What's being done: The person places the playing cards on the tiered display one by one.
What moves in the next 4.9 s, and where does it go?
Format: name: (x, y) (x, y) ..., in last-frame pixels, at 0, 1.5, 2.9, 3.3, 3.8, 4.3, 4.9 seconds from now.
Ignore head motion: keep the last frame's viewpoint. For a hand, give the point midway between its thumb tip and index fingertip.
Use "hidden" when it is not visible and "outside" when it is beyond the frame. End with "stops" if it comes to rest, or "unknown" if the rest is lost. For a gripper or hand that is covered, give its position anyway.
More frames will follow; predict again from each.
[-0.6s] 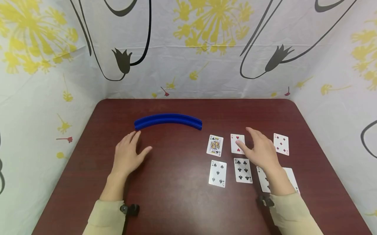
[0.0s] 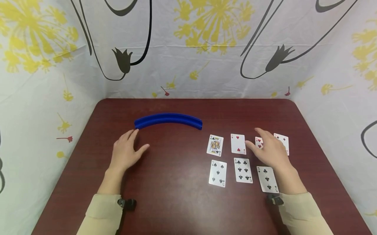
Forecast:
left hand: (146, 137) (140, 131) (138, 125) (139, 125) stops
right hand: (255, 135) (274, 136) (281, 141) (282, 140) (285, 141) (286, 139) (293, 137)

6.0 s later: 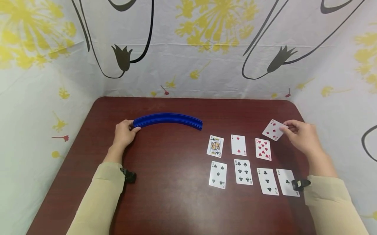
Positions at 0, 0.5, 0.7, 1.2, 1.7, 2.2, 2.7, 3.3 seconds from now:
five of diamonds playing card: (274, 130) (266, 126) (263, 125) (251, 121) (238, 117) (225, 114) (213, 112) (201, 110)
right hand: (286, 127) (277, 123) (274, 122) (262, 118) (247, 113) (234, 110) (222, 108) (208, 107)

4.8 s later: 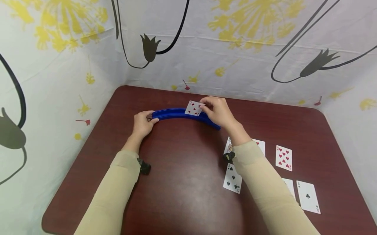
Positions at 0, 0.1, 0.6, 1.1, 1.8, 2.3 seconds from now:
five of diamonds playing card: (194, 108) (192, 108) (182, 107) (172, 106) (161, 105) (161, 106)
curved blue tiered card holder: (186, 114) (185, 114) (185, 115) (183, 113) (174, 113) (172, 113)
right hand: (202, 105) (200, 105) (190, 103) (179, 102) (168, 99) (167, 100)

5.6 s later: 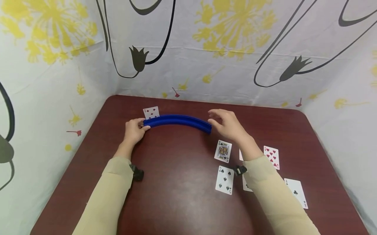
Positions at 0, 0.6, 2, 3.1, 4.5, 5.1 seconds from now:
right hand: (211, 117) (227, 121) (257, 134) (278, 149) (288, 181) (291, 183)

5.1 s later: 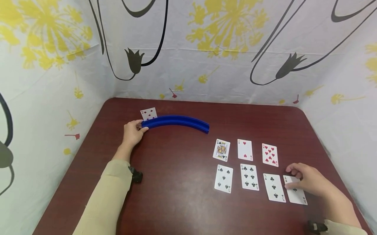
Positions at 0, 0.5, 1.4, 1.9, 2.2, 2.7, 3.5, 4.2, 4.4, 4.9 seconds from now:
ace of clubs playing card: (295, 190) (296, 190) (298, 189) (296, 175) (294, 167) (282, 155) (267, 146) (256, 141) (253, 140) (246, 139)
right hand: (289, 181) (296, 185) (300, 182) (301, 171) (300, 163) (289, 153) (274, 143) (262, 138) (259, 138) (251, 136)

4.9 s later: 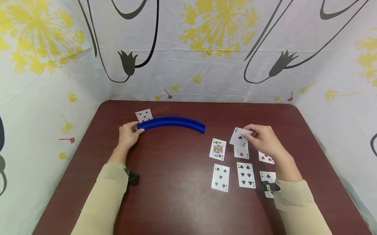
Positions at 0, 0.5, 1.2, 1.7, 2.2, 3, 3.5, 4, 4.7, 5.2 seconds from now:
ace of clubs playing card: (240, 137) (235, 136) (224, 132) (213, 127) (199, 124) (182, 122) (172, 120) (164, 119) (157, 119) (154, 121)
curved blue tiered card holder: (171, 121) (172, 121) (176, 121) (176, 121) (175, 121) (173, 120) (164, 121) (156, 123) (198, 123) (196, 123)
right hand: (246, 134) (240, 133) (229, 129) (218, 123) (204, 121) (186, 120) (176, 118) (168, 116) (161, 116) (157, 118)

